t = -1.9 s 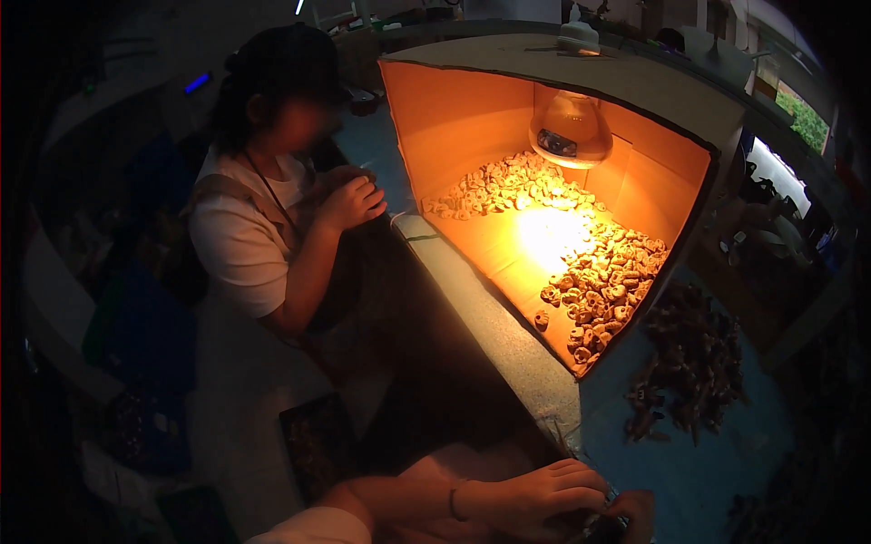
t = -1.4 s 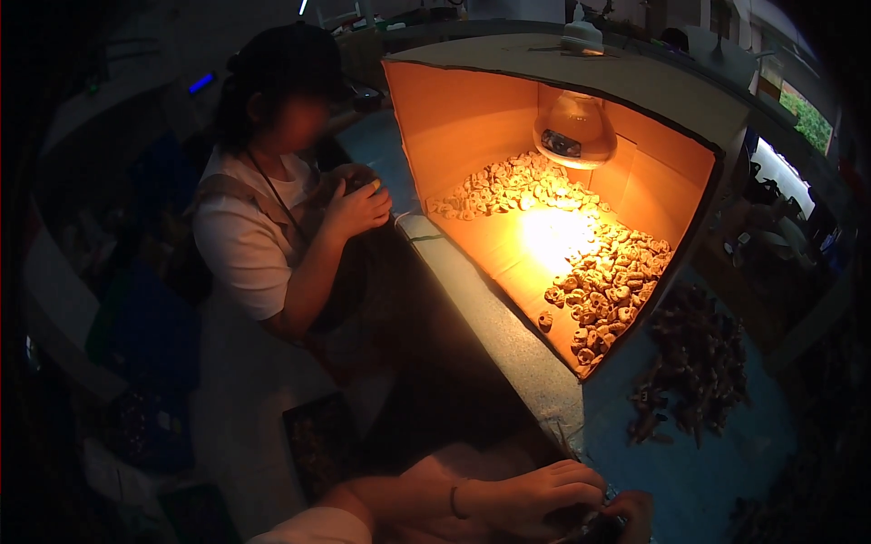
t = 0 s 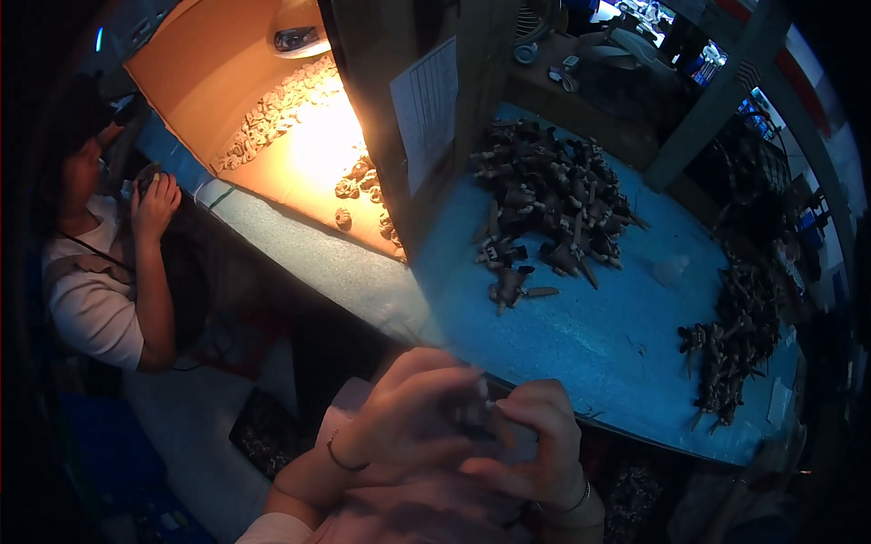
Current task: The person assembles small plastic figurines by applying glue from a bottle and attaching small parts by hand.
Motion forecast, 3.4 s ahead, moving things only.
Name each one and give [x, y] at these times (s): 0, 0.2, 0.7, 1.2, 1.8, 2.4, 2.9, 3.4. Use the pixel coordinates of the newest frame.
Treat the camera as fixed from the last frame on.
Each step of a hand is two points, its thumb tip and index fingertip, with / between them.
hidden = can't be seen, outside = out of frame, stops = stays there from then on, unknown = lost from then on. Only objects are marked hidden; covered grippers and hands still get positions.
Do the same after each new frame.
brown plastic figurine with sword: [474, 412] [475, 402] [600, 368] hidden hidden hidden hidden hidden
brown plastic figurine with sword: [510, 287] [510, 287] [510, 287] [510, 287] [511, 308] [484, 327] [483, 372] [481, 369]
translucent glue bottle with long nozzle: [668, 269] [668, 269] [668, 269] [668, 269] [676, 271] [638, 354] [653, 479] [639, 478]
left hand: [463, 437]/[455, 369] [477, 433]/[471, 360] [482, 407]/[480, 345] [486, 365]/[497, 332] [506, 312]/[515, 284] [486, 342]/[485, 317] [470, 368]/[451, 369] [473, 372]/[441, 372]
right hand: [463, 463]/[498, 404] [485, 432]/[507, 398] [630, 383]/[632, 371] [767, 387]/[765, 393] [656, 273]/[672, 260] [614, 366]/[623, 348] [607, 518]/[655, 459] [594, 513]/[644, 456]

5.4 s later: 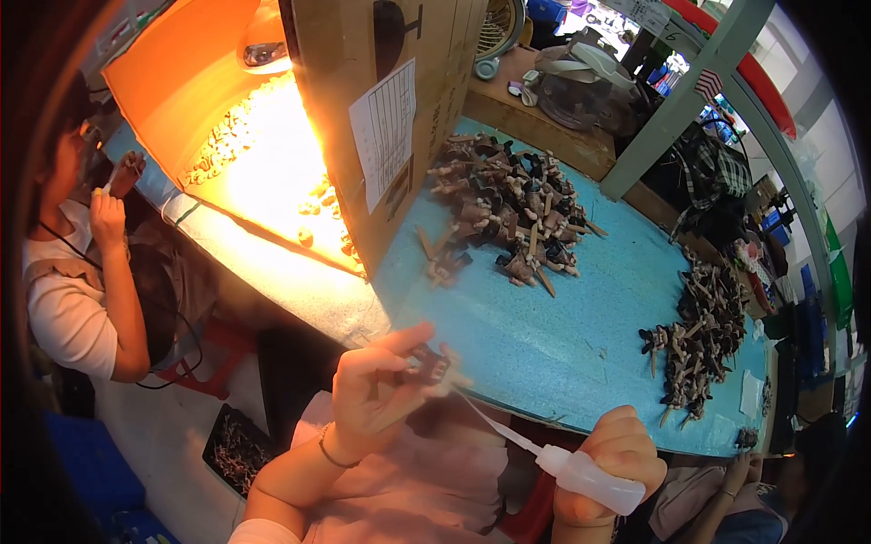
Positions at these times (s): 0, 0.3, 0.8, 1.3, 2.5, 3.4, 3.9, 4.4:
brown plastic figurine with sword: [430, 367] [428, 368] [426, 373] [430, 376] [373, 374] [248, 367] [296, 359] [376, 374]
translucent glue bottle with long nozzle: [595, 481] [587, 472] [598, 458] [596, 466] [639, 285] hidden hidden hidden
small beige plastic part: [305, 237] [305, 237] [305, 237] [305, 237] [305, 237] [315, 231] [360, 324] [444, 338]
left hand: [432, 388]/[399, 366] [433, 384]/[400, 359] [431, 390]/[401, 361] [430, 398]/[395, 361] [388, 386]/[370, 353] [254, 375]/[241, 354] [298, 377]/[294, 352] [372, 398]/[371, 364]
right hand: [565, 521]/[605, 460] [553, 511]/[600, 449] [569, 513]/[605, 438] [566, 516]/[606, 445] [638, 285]/[634, 277] [314, 240]/[306, 226] [357, 329]/[357, 320] [446, 349]/[442, 334]

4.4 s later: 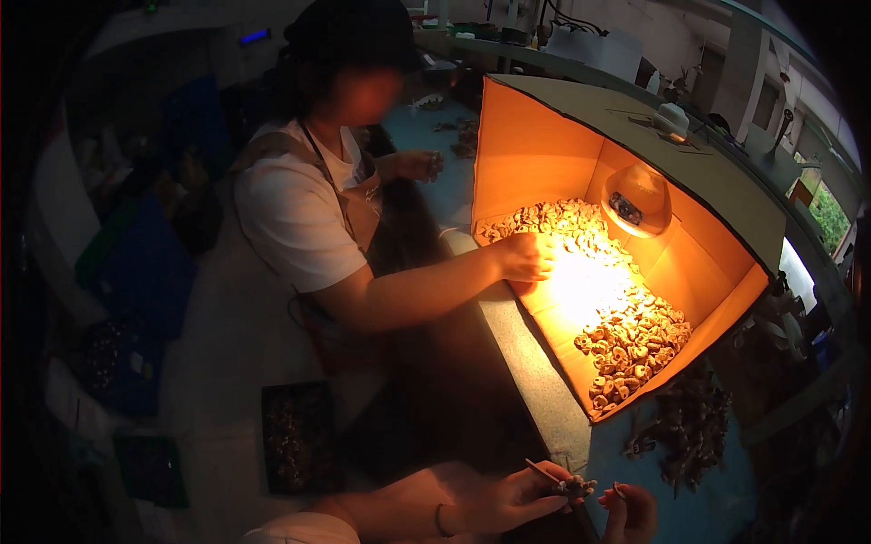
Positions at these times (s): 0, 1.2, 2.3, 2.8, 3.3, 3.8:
brown plastic figurine with sword: [573, 488] [596, 540] [605, 523] [612, 519] [614, 513] outside
small beige plastic part: [616, 490] [608, 536] [620, 513] [627, 511] [626, 505] [636, 536]
left hand: [557, 501]/[574, 480] outside/[592, 535] [586, 526]/[600, 511] [590, 527]/[603, 512] [594, 526]/[609, 506] outside/[644, 524]
right hand: [616, 497]/[621, 487] outside/[627, 536] [615, 534]/[632, 526] [625, 528]/[639, 519] [594, 531]/[639, 511] outside/[641, 530]

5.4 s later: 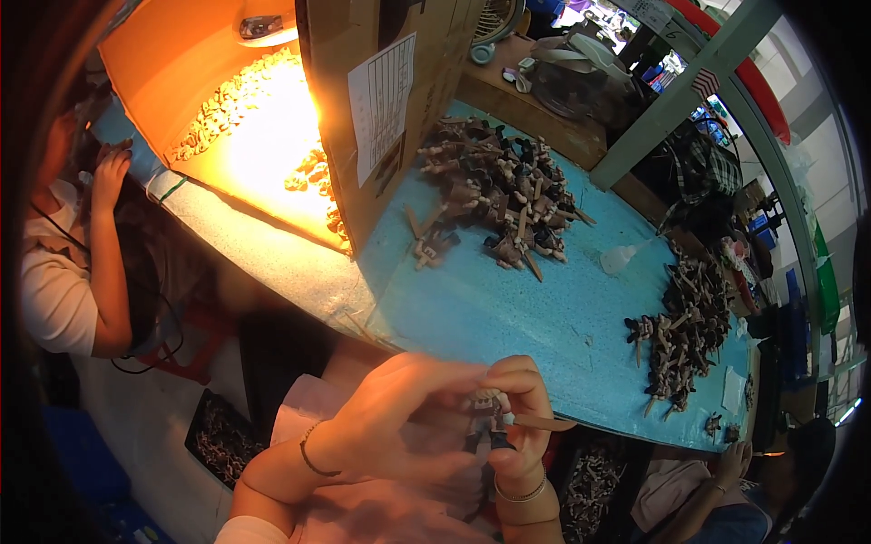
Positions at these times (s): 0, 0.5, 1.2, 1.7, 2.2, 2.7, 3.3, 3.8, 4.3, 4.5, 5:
brown plastic figurine with sword: [489, 418] [489, 412] [486, 406] [487, 406] [481, 414] [463, 416] [470, 418] [466, 437] [457, 451] [458, 453] [459, 406]
left hand: [469, 456]/[477, 369] [469, 448]/[472, 354] [468, 442]/[467, 350] [468, 443]/[467, 356] [453, 435]/[474, 376] [453, 428]/[454, 401] [459, 441]/[448, 405] [454, 479]/[462, 405] [451, 494]/[463, 426] [456, 489]/[464, 426] [457, 455]/[440, 363]
right hand: [484, 458]/[485, 378] [483, 450]/[486, 373] [488, 446]/[489, 370] [489, 442]/[485, 369] [449, 451]/[497, 407] [456, 455]/[458, 438] [464, 465]/[462, 436] [453, 461]/[482, 409] [439, 476]/[482, 423] [440, 469]/[484, 423] [449, 437]/[479, 378]

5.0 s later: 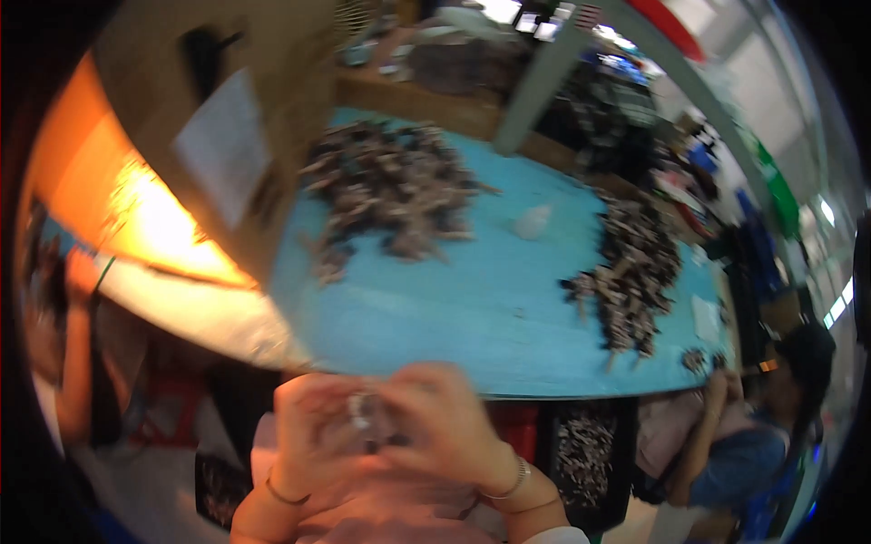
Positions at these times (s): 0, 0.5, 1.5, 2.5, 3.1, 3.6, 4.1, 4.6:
brown plastic figurine with sword: [373, 419] [694, 287] hidden hidden hidden hidden hidden hidden
brown plastic figurine with sword: [331, 260] [331, 260] [342, 303] [330, 376] [332, 375] [325, 376] [318, 378] [312, 379]
translucent glue bottle with long nozzle: [532, 222] [532, 222] [550, 226] [485, 467] [478, 461] [476, 473] stops
left hand: [384, 467]/[337, 382] [394, 421]/[381, 361] [331, 319]/[343, 295] [324, 382]/[305, 379] [324, 382]/[304, 380] [317, 383]/[298, 380] [319, 389]/[292, 377] [321, 401]/[293, 380]
right hand: [382, 449]/[381, 387] [688, 284]/[693, 288] [532, 230]/[542, 218] [469, 506]/[518, 427] [461, 504]/[506, 429] [466, 509]/[505, 433] [471, 514]/[507, 439] [474, 523]/[510, 437]

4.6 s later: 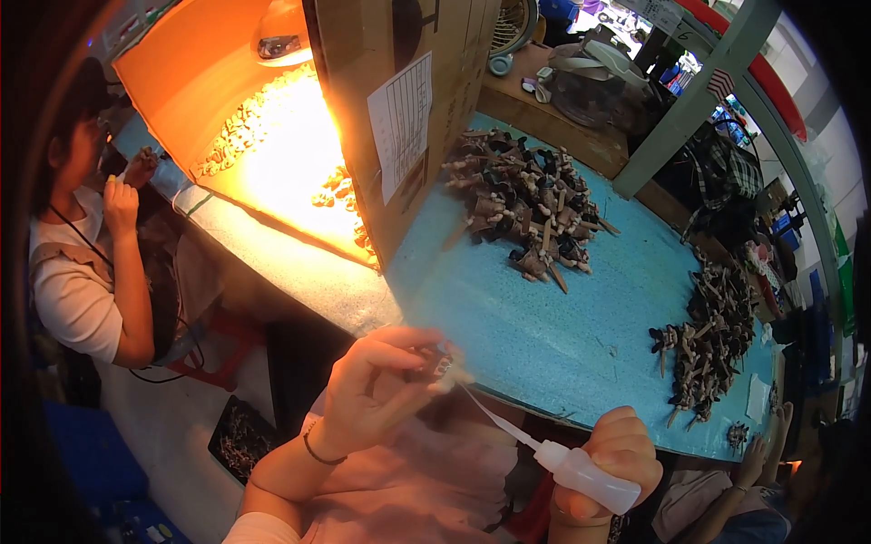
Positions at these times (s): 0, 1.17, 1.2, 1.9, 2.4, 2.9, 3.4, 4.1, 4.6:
brown plastic figurine with sword: [438, 367] [435, 375] [434, 375] [439, 376] [383, 360] [288, 341] [258, 363] [365, 375] [436, 401]
translucent glue bottle with long nozzle: [592, 477] [597, 470] [597, 473] [607, 467] [652, 256] hidden hidden hidden [628, 246]
small beige plastic part: hidden hidden hidden hidden hidden hidden hidden [372, 341] [444, 383]
left hand: [433, 389]/[418, 363] [424, 396]/[415, 366] [423, 396]/[415, 366] [428, 399]/[418, 367] [377, 373]/[384, 342] [292, 352]/[285, 330] [256, 359]/[258, 347] [358, 400]/[356, 371] [420, 426]/[432, 400]
right hand: [559, 527]/[605, 457] [570, 518]/[610, 451] [571, 518]/[611, 452] [583, 518]/[618, 448] [640, 255]/[648, 252] [332, 296]/[320, 279] [342, 160]/[344, 164] [384, 356]/[382, 334] [468, 395]/[459, 380]

